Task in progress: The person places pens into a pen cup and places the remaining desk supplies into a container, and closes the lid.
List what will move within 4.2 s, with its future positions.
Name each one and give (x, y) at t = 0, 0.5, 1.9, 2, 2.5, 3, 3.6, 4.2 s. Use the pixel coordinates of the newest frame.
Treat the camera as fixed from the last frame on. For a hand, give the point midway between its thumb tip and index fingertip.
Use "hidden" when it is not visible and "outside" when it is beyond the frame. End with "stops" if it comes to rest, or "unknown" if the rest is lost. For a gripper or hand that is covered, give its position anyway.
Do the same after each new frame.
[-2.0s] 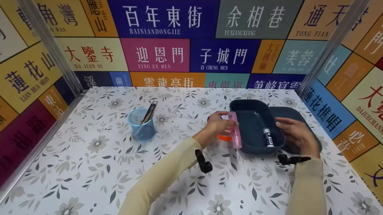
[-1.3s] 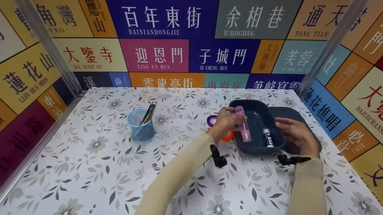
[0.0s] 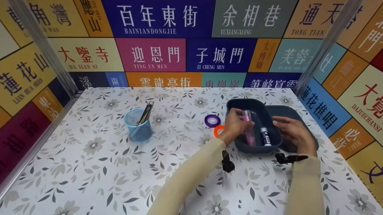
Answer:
pink glue tube: (249, 128) (250, 128) (257, 131) stops
left hand: (252, 115) (252, 116) (223, 107) (222, 108) (220, 108) (213, 109) (215, 114) (216, 115)

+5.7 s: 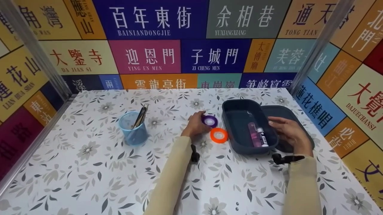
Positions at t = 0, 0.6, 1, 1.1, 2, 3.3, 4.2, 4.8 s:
purple tape roll: (209, 121) (209, 121) (208, 119) (207, 117) (219, 111) (249, 121) (249, 126) (249, 142)
left hand: (212, 117) (213, 116) (212, 115) (212, 113) (222, 108) (252, 117) (253, 122) (248, 118)

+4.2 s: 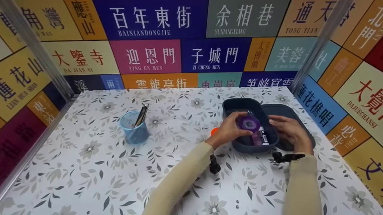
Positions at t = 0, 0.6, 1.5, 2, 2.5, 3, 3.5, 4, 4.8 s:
purple tape roll: (249, 124) (248, 141) stops
left hand: (253, 120) (248, 116) (225, 120) (222, 128) (222, 130) (223, 132) (223, 134) (222, 133) (220, 125)

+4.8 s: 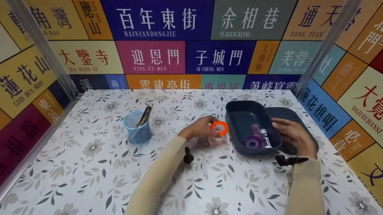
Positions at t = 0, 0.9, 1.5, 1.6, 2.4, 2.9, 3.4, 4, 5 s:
orange tape roll: (219, 128) (233, 118) (243, 119) (244, 120) (242, 133) stops
left hand: (223, 127) (237, 116) (247, 117) (249, 117) (252, 116) (250, 111) (243, 113) (236, 116) (238, 124)

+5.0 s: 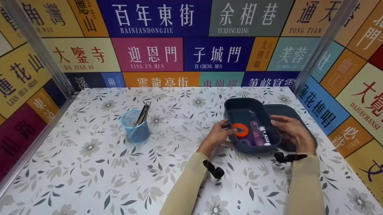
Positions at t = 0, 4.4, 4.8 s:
right hand: (273, 116) (318, 130) (323, 129)

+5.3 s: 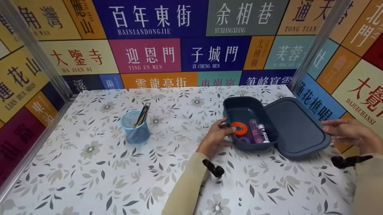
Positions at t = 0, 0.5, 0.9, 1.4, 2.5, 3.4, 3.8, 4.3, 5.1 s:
dark blue container lid: (296, 127) (301, 122) (306, 104) (304, 90) (271, 89) (257, 99) (255, 105) (254, 111) (251, 118)
left hand: (236, 120) (236, 120) (236, 120) (236, 121) (231, 107) (236, 109) (237, 111) (237, 115) (236, 119)
right hand: (328, 123) (331, 116) (339, 105) (335, 99) (302, 103) (287, 108) (282, 110) (281, 113) (277, 119)

